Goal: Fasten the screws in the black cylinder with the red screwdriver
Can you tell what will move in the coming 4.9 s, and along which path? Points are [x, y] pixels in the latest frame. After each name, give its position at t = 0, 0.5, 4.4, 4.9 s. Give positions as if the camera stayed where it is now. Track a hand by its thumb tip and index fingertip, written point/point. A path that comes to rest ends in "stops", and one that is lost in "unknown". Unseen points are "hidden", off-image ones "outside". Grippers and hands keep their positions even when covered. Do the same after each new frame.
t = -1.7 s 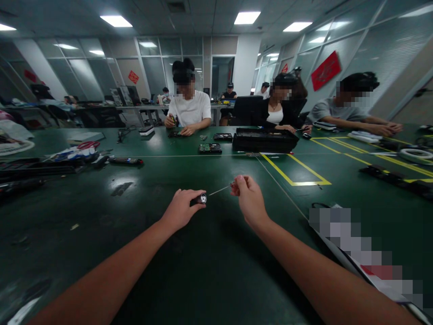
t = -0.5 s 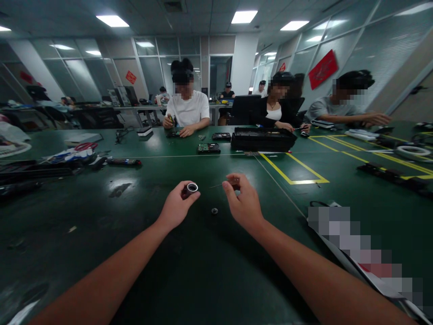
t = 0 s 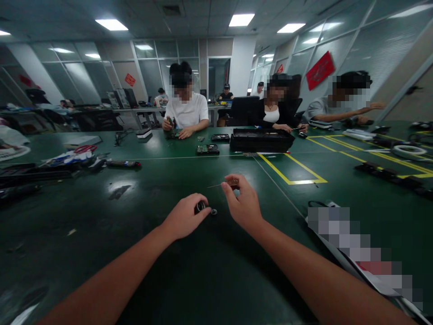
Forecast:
right hand: [223, 184]/[223, 179] [222, 185]/[221, 182] [220, 187]/[219, 184] [214, 190]/[214, 189]

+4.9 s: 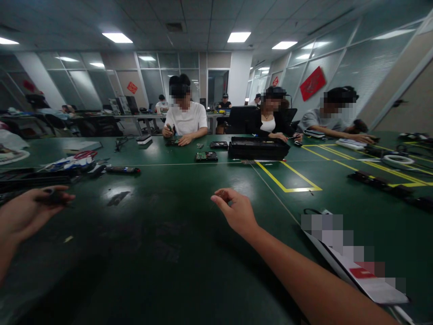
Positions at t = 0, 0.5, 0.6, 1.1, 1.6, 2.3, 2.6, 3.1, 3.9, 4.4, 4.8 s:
red screwdriver: [222, 198] [225, 192] [226, 194] [214, 209] [220, 197] [220, 198] [219, 202] [219, 204] [228, 196] [222, 200] [222, 201]
black cylinder: hidden [190, 200] [194, 207] [193, 207] [195, 206] [196, 206] [196, 208] [196, 209] [198, 207] [198, 209] [198, 212]
small round end cap: hidden [192, 200] [195, 207] [195, 207] [198, 204] [199, 205] [200, 207] [200, 208] [203, 205] [203, 208] [204, 211]
right hand: [213, 197]/[213, 197] [217, 194]/[217, 199] [219, 192]/[217, 198] [216, 192]/[215, 201] [224, 191]/[221, 193] [223, 193]/[220, 195] [220, 196]/[217, 200] [221, 197]/[217, 191] [235, 184]/[232, 194] [227, 191]/[224, 197] [224, 193]/[222, 198]

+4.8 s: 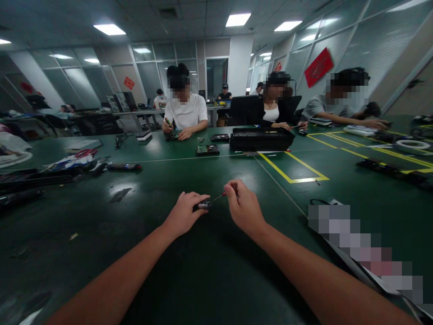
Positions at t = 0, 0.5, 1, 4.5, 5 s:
red screwdriver: [225, 194] [235, 186] [231, 184] stops
black cylinder: [201, 206] [194, 193] [197, 204] hidden hidden
left hand: [205, 209]/[211, 197] [199, 196]/[199, 184] [206, 204]/[206, 200] unknown
right hand: [227, 185]/[225, 191] [231, 183]/[228, 182] [228, 187]/[224, 181] stops

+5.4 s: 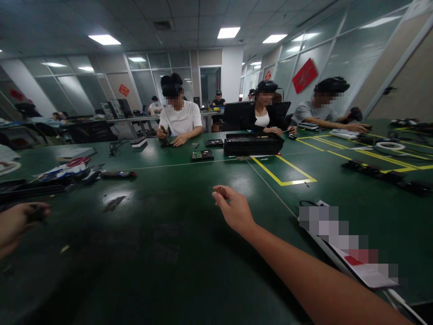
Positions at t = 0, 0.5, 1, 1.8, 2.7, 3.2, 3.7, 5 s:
red screwdriver: [220, 194] [216, 206] [215, 196] [213, 198] [215, 201] [213, 200] [220, 194] [221, 192]
black cylinder: hidden [180, 196] [190, 204] [192, 207] [194, 208] [191, 206] [193, 206] [192, 215]
small round end cap: hidden [180, 195] [194, 202] [196, 206] [198, 206] [195, 205] [199, 218] hidden
right hand: [214, 193]/[211, 189] [206, 203]/[216, 208] [220, 189]/[216, 192] [214, 194]/[213, 194] [218, 193]/[214, 193] [214, 196]/[214, 194] [225, 185]/[222, 190] [226, 185]/[222, 188]

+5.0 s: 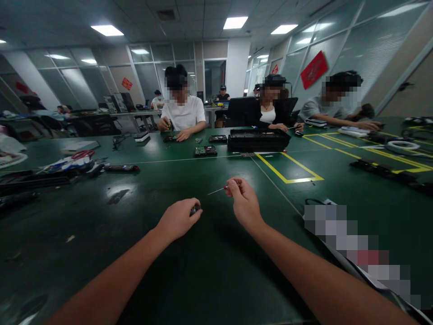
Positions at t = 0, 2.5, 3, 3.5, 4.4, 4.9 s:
red screwdriver: [225, 188] [222, 193] [222, 193] [218, 198] [219, 193] [218, 193]
black cylinder: hidden hidden hidden [83, 194] [196, 203] [197, 202]
right hand: [231, 180]/[227, 184] [225, 184]/[222, 190] [224, 184]/[222, 190] [217, 188]/[220, 197] [224, 187]/[219, 188] [220, 188]/[219, 193]

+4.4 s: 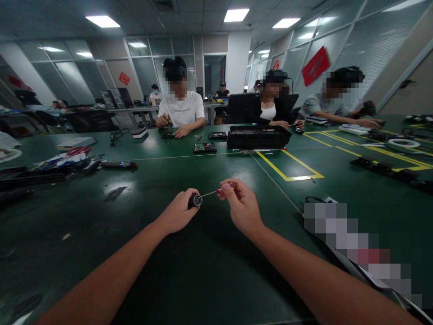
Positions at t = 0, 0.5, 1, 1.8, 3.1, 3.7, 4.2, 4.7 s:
red screwdriver: [219, 190] [218, 191] [220, 194] [218, 196] [222, 190] [219, 194] [220, 196] [228, 186]
right hand: [224, 185]/[219, 186] [220, 185]/[219, 190] [222, 186]/[217, 190] [219, 189]/[214, 187] [222, 185]/[223, 185] [221, 186]/[217, 189] [222, 187]/[218, 188] [234, 176]/[232, 182]

